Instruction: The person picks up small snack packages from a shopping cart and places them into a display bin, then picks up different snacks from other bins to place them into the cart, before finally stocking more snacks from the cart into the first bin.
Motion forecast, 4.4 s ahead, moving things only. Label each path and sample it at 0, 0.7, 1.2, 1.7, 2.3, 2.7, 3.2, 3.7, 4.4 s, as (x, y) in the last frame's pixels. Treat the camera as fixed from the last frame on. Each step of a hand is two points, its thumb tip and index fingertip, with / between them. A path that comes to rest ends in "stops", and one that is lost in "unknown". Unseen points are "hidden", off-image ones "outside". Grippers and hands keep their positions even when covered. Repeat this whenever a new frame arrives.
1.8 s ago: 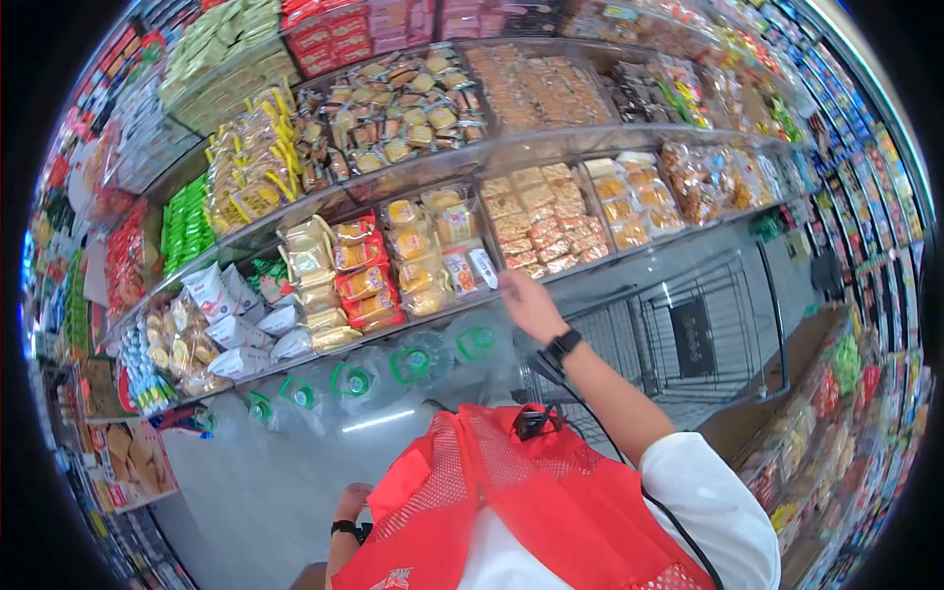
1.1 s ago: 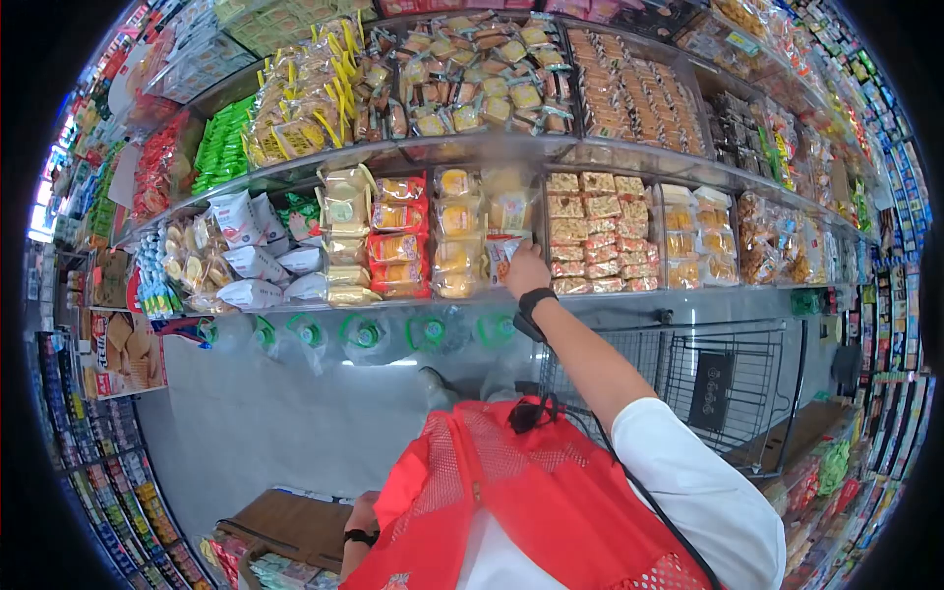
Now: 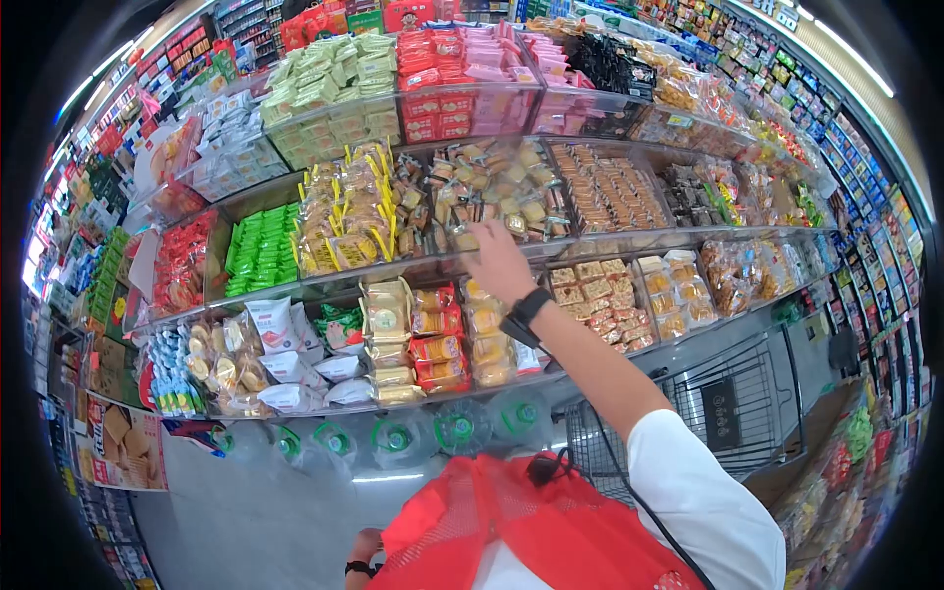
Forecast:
handful of small wrapped cakes: hidden (477, 218) (465, 223) (492, 188) (573, 292) (630, 408) (666, 441) (618, 432) (600, 432)
left hand: (385, 533)/(387, 534) (402, 541)/(399, 541) (399, 533)/(395, 533) (395, 497)/(399, 496) (544, 279)/(566, 287) (634, 374)/(640, 398) (681, 437)/(678, 432) (622, 438)/(630, 421) (613, 437)/(612, 433)
right hand: (468, 255)/(473, 229) (455, 229)/(455, 202) (452, 247)/(453, 217) (479, 189)/(486, 176) (579, 275)/(577, 252) (639, 405)/(647, 380) (685, 445)/(692, 428) (697, 457)/(692, 452) (680, 462)/(673, 461)

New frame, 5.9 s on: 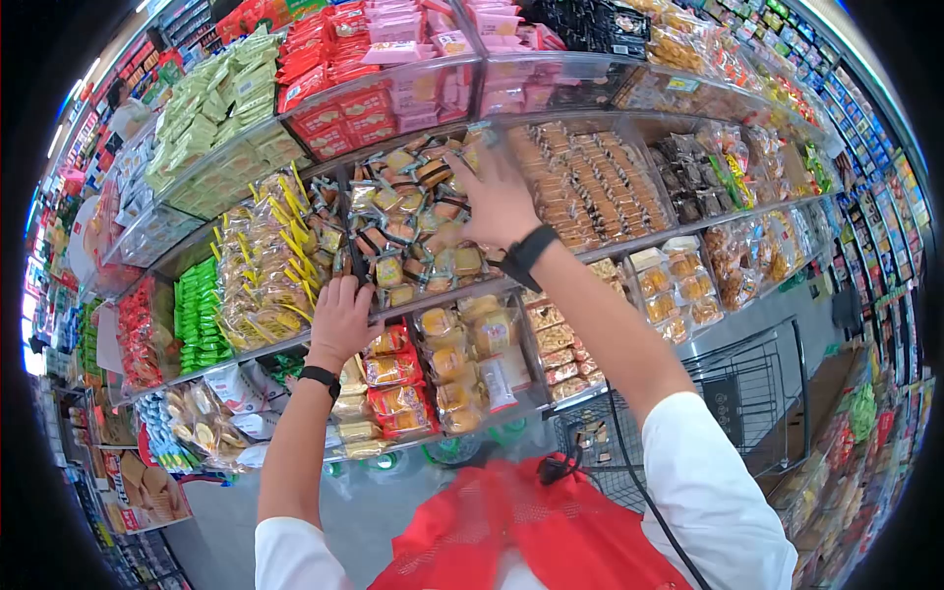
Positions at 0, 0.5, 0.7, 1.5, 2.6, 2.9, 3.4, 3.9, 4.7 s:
handful of small wrapped cakes: hidden hidden (425, 169) (421, 168) (428, 140) (479, 121) (737, 415) (620, 458) (604, 461)
left hand: (377, 320)/(368, 287) (376, 322)/(367, 289) (377, 322)/(367, 288) (376, 320)/(368, 289) (376, 321)/(369, 290) (377, 320)/(367, 289) (378, 313)/(370, 284) (415, 285)/(395, 241) (538, 257)/(542, 176)
right hand: (452, 230)/(449, 154) (417, 220)/(399, 158) (409, 221)/(392, 159) (400, 212)/(390, 163) (408, 163)/(415, 128) (453, 137)/(455, 119) (724, 419)/(727, 391) (610, 469)/(614, 466) (599, 472)/(613, 465)

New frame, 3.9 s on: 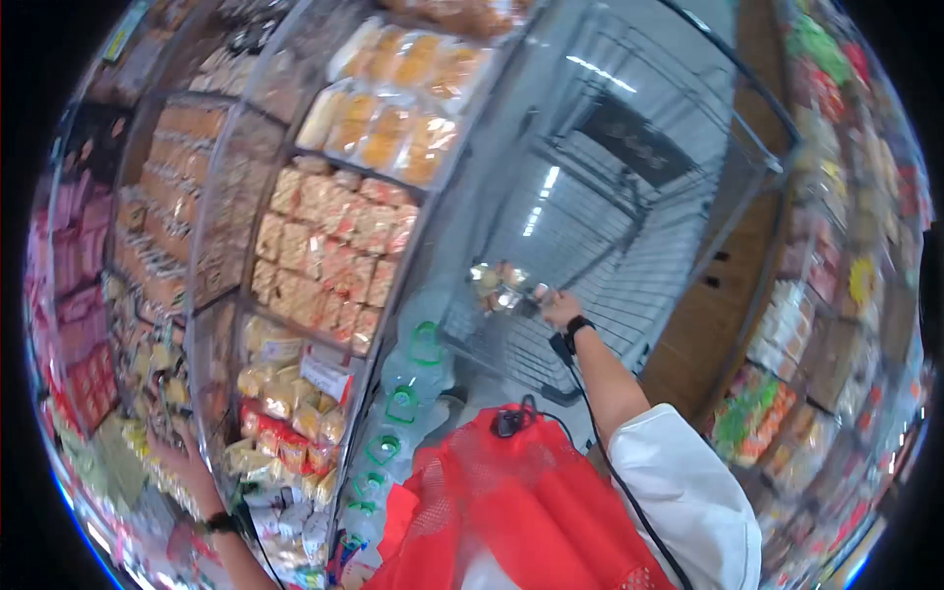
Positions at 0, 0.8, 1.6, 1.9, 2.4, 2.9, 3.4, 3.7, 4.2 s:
handful of small wrapped cakes: (538, 299) (524, 315) (521, 335) (521, 335) hidden hidden hidden hidden hidden
handful of small wrapped cakes: hidden (136, 354) (160, 332) (149, 358) (129, 364) (117, 397) (168, 437) (454, 383) (518, 289)
left hand: (183, 425)/(153, 422) (166, 350)/(110, 313) (181, 333)/(157, 309) (165, 357)/(141, 342) (130, 354)/(126, 349) (112, 393)/(112, 385) (181, 448)/(177, 415) (469, 375)/(463, 348) (547, 304)/(536, 292)
right hand: (545, 311)/(551, 300) (539, 320)/(553, 296) (593, 350)/(590, 347) (596, 349)/(593, 345) (402, 362)/(398, 351) (337, 396)/(335, 391) (249, 442)/(251, 383) (477, 372)/(458, 350) (539, 282)/(530, 287)

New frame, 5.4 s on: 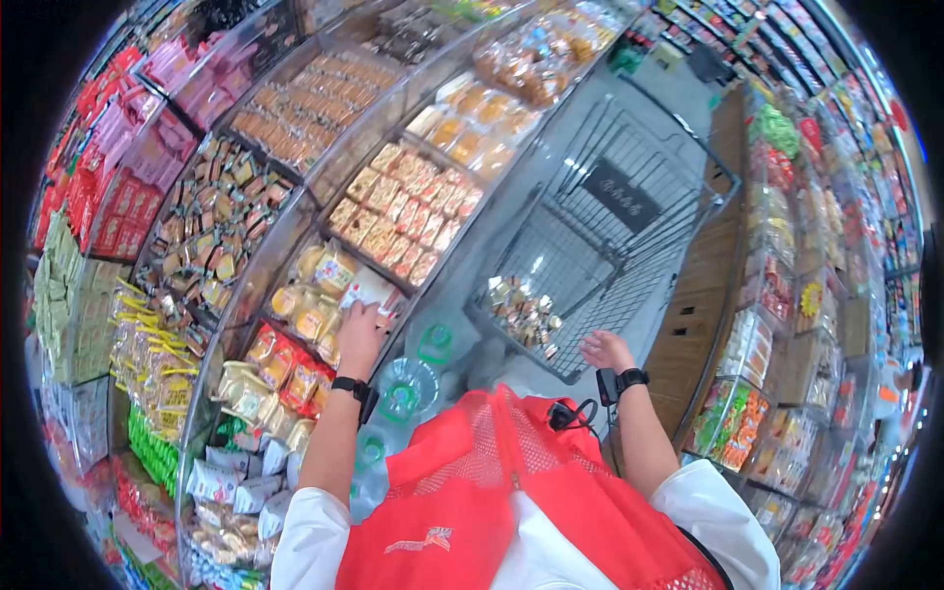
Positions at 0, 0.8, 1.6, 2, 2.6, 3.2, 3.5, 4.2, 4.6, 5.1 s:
small wrapped cake: (372, 311) (545, 330) (554, 337) hidden hidden hidden hidden hidden hidden hidden
small wrapped brown cake: hidden hidden (389, 299) (455, 308) (559, 345) (534, 325) hidden hidden hidden hidden
left hand: (385, 325)/(377, 310) (438, 325)/(431, 315) (400, 300)/(395, 303) (444, 318)/(443, 312) (315, 386)/(315, 380) (356, 466)/(353, 461) (334, 464)/(332, 460) (223, 270)/(183, 240) (240, 263)/(208, 226) (238, 274)/(219, 237)
right hand: (596, 333)/(593, 330) (544, 328)/(544, 318) (555, 334)/(552, 332) (513, 307)/(502, 291) (561, 353)/(567, 347) (538, 341)/(534, 336) (551, 326)/(555, 327) (576, 361)/(572, 362) (594, 390)/(591, 392) (596, 361)/(590, 361)

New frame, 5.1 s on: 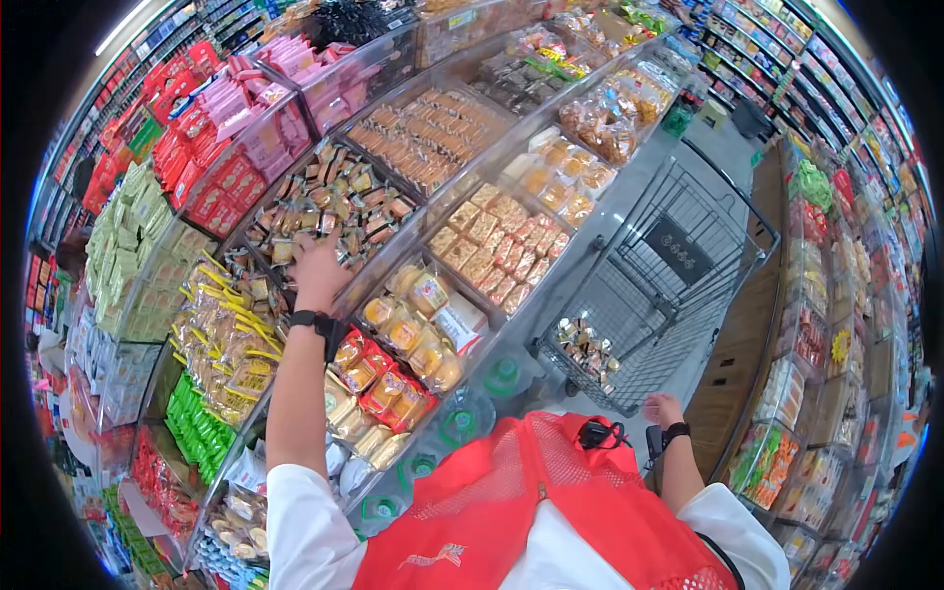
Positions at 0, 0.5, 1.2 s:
handful of small wrapped cakes: (316, 252) (316, 224) (277, 233)
left hand: (349, 273)/(333, 235) (329, 241)/(316, 216) (288, 237)/(273, 228)
right hand: (654, 396)/(648, 396) (657, 362)/(653, 361) (654, 369)/(650, 370)

